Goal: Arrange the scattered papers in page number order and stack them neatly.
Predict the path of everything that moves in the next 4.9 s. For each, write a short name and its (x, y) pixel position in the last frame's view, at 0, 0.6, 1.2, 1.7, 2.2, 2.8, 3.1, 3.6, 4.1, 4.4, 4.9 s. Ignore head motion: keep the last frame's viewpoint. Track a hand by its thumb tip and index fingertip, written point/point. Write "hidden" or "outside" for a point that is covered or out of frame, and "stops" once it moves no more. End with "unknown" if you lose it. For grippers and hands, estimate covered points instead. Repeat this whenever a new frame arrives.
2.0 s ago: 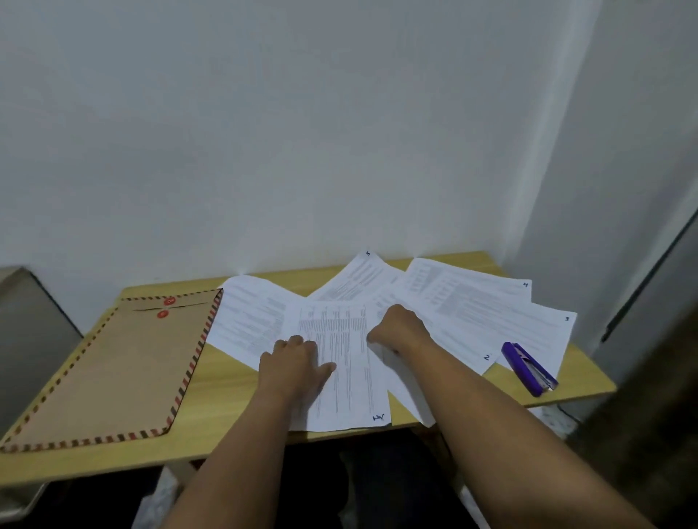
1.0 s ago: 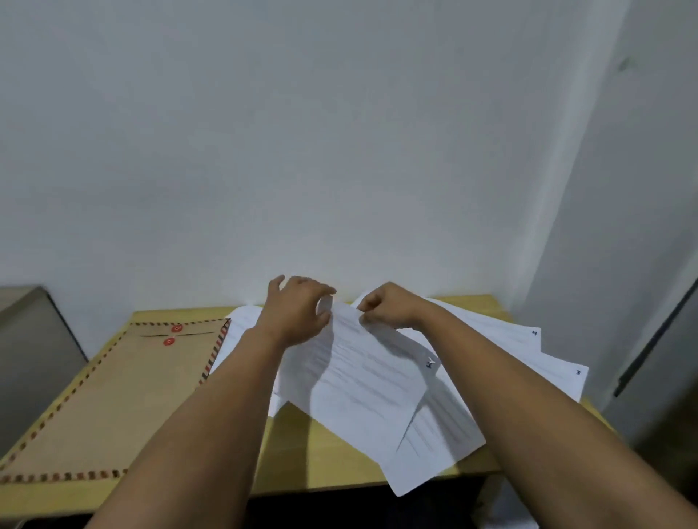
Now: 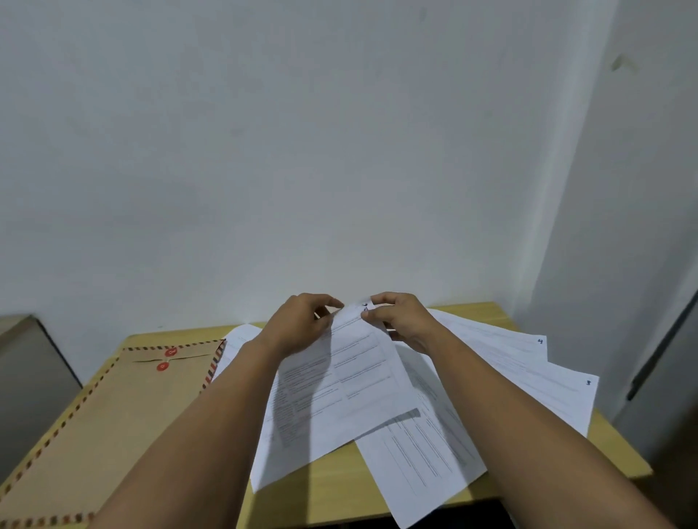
printed sheet numbered 1: (324, 393) (326, 418) (324, 417) (329, 379) (324, 382) (333, 370) (331, 370) (327, 377) (324, 379) (328, 386) (339, 389)
printed sheet numbered 2: (418, 436) (429, 435) (427, 435) (410, 367) (411, 370) (362, 419) (359, 422) hidden hidden hidden hidden
left hand: (332, 316)/(343, 307) (329, 336)/(344, 330) (331, 334)/(345, 328) (332, 313)/(354, 299) (325, 314)/(347, 301) (326, 296)/(345, 280) (321, 296)/(336, 279) (325, 299)/(336, 281) (323, 298)/(336, 279) (324, 304)/(339, 284) (339, 312)/(361, 292)
right hand: (363, 316)/(363, 307) (439, 410)/(465, 385) (447, 408)/(459, 390) (403, 310)/(389, 304) (392, 314)/(383, 299) (377, 283)/(366, 289) (363, 289)/(360, 291) (360, 292)/(358, 291) (359, 289)/(361, 278) (363, 295)/(364, 282) (425, 309)/(426, 295)

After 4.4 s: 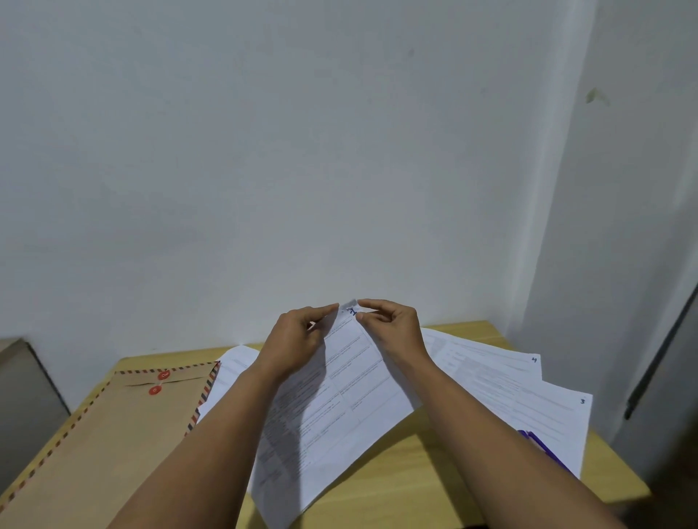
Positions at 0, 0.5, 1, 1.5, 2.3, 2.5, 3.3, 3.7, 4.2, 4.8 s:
printed sheet numbered 1: (323, 408) (333, 412) (357, 415) (357, 414) (341, 369) (338, 366) (333, 362) (331, 365) (329, 378) (353, 401)
printed sheet numbered 3: (515, 404) (515, 404) (505, 405) (493, 376) (412, 308) (398, 310) (368, 418) (371, 416) (378, 412) hidden
left hand: (319, 324)/(334, 304) (335, 333)/(355, 313) (362, 337)/(382, 320) (361, 334)/(378, 317) (330, 302)/(354, 277) (323, 294)/(344, 267) (319, 286)/(323, 272) (316, 290)/(330, 261) (319, 304)/(340, 280) (347, 336)/(365, 318)
right hand: (357, 315)/(359, 302) (419, 328)/(420, 315) (560, 412)/(585, 413) (525, 333)/(521, 334) (398, 265)/(393, 267) (378, 266)/(370, 268) (354, 281)/(350, 278) (361, 275)/(357, 259) (365, 292)/(361, 276) (491, 333)/(498, 323)

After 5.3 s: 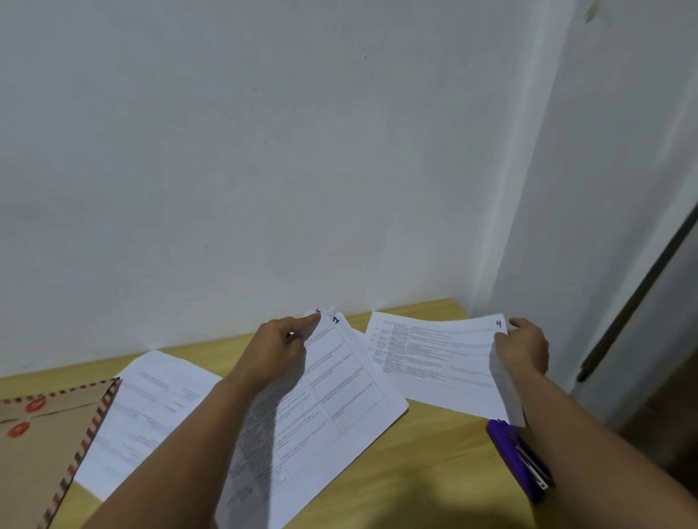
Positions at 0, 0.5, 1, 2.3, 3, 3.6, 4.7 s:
printed sheet numbered 1: (300, 423) (300, 393) (253, 383) (197, 405) (253, 444) (263, 402) (234, 409)
printed sheet numbered 4: (438, 363) (421, 337) (309, 356) (279, 397) hidden hidden hidden
printed sheet numbered 5: (359, 338) (359, 338) (359, 338) (359, 338) (359, 338) (330, 360) hidden
left hand: (295, 340)/(319, 317) (287, 305)/(314, 272) (220, 273)/(250, 227) (163, 273)/(188, 233) (223, 372)/(251, 347) (239, 336)/(257, 317) (195, 298)/(225, 254)
right hand: (503, 340)/(508, 325) (454, 242)/(453, 221) (310, 220)/(300, 200) (256, 262)/(244, 238) (327, 340)/(319, 331) (322, 330)/(331, 320) (281, 262)/(273, 264)

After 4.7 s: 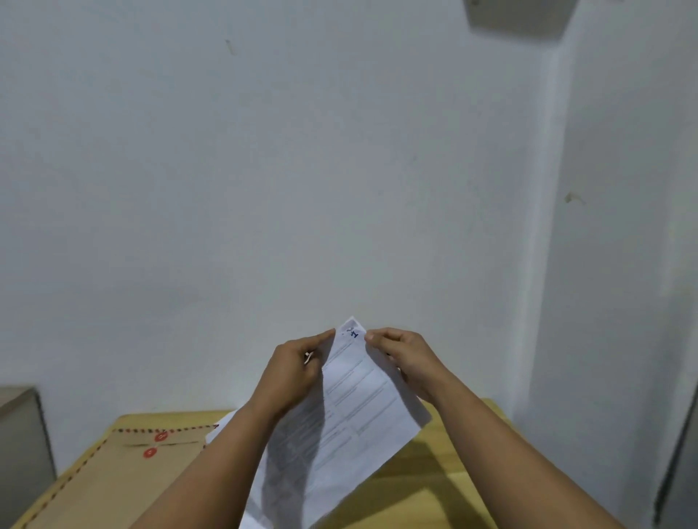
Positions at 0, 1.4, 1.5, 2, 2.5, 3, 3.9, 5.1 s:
printed sheet numbered 1: (329, 431) (235, 478) (220, 485) (206, 495) (253, 496) (325, 496) (345, 486) (338, 443)
printed sheet numbered 6: (224, 428) (224, 428) (224, 428) (270, 474) (329, 446) (418, 485) (415, 485) (381, 364)
left hand: (316, 355)/(335, 330) (217, 409)/(233, 384) (203, 416)/(219, 392) (187, 426)/(208, 401) (244, 410)/(257, 394) (316, 409)/(332, 392) (335, 408)/(351, 393) (317, 369)/(338, 344)
right hand: (366, 339)/(361, 340) (295, 394)/(292, 400) (284, 415)/(292, 411) (285, 448)/(292, 434) (377, 463)/(378, 460) (452, 488)/(463, 495) (426, 450)/(442, 438) (386, 358)/(378, 361)

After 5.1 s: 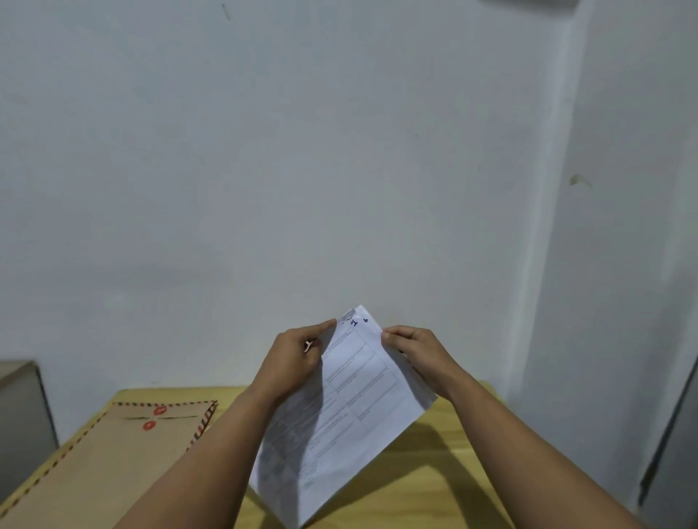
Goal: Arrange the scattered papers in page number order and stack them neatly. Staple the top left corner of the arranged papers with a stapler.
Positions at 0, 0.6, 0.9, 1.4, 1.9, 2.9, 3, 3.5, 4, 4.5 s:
printed sheet numbered 1: (333, 417) (324, 412) (325, 406) (330, 404) (327, 405) (333, 490) (333, 495) (331, 500) (325, 502) (325, 503)
left hand: (313, 346)/(335, 322) (311, 334)/(318, 308) (308, 331)/(317, 315) (320, 328)/(334, 317) (325, 322)/(335, 309) (335, 433)/(341, 431) (337, 434)/(345, 434) (343, 431)/(354, 412) (345, 441)/(359, 419) (347, 444)/(361, 424)
right hand: (382, 336)/(375, 339) (360, 336)/(355, 333) (361, 333)/(356, 331) (366, 327)/(357, 320) (367, 325)/(361, 309) (384, 431)/(366, 420) (384, 430)/(370, 425) (383, 431)/(378, 436) (411, 429)/(424, 420) (506, 495)/(516, 495)

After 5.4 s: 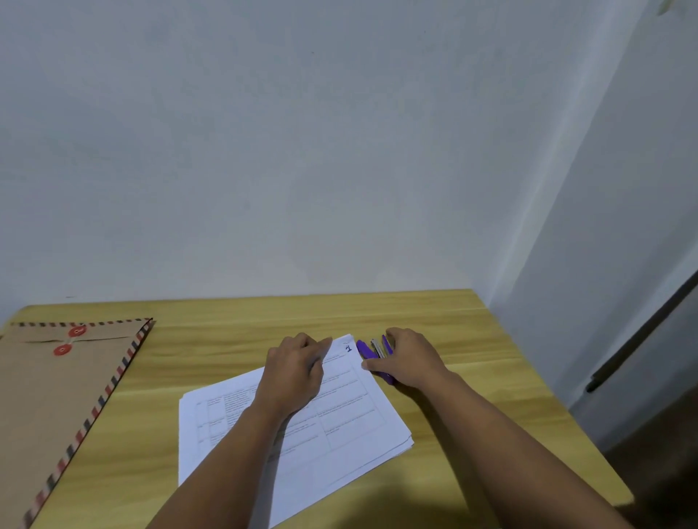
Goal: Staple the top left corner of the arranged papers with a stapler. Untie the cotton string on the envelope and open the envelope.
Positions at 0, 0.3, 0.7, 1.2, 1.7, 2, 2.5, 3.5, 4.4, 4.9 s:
printed sheet numbered 1: (292, 425) (293, 427) (292, 424) (292, 423) (293, 424) (293, 425) (293, 425) (303, 428) (311, 429) (311, 429)
purple stapler: (377, 359) (381, 341) (371, 352) (355, 346) (353, 348) (353, 348) (397, 346) (433, 370) stops
brown string-tie envelope with striped border: (46, 409) (46, 409) (46, 409) (46, 409) (46, 409) (46, 409) (46, 409) outside (85, 445) (128, 460)
left hand: (313, 363)/(331, 341) (313, 363)/(331, 340) (312, 357)/(326, 339) (314, 358)/(329, 339) (314, 358)/(329, 339) (315, 358)/(329, 341) (320, 363)/(338, 346) (54, 403)/(52, 400) (92, 441)/(99, 409) (74, 407)/(83, 389)
right hand: (362, 364)/(390, 353) (367, 355)/(378, 335) (357, 370)/(365, 357) (341, 360)/(347, 349) (340, 361)/(350, 353) (340, 363)/(357, 353) (381, 362)/(396, 353) (290, 365)/(319, 345) (140, 408)/(170, 394) (165, 374)/(170, 374)

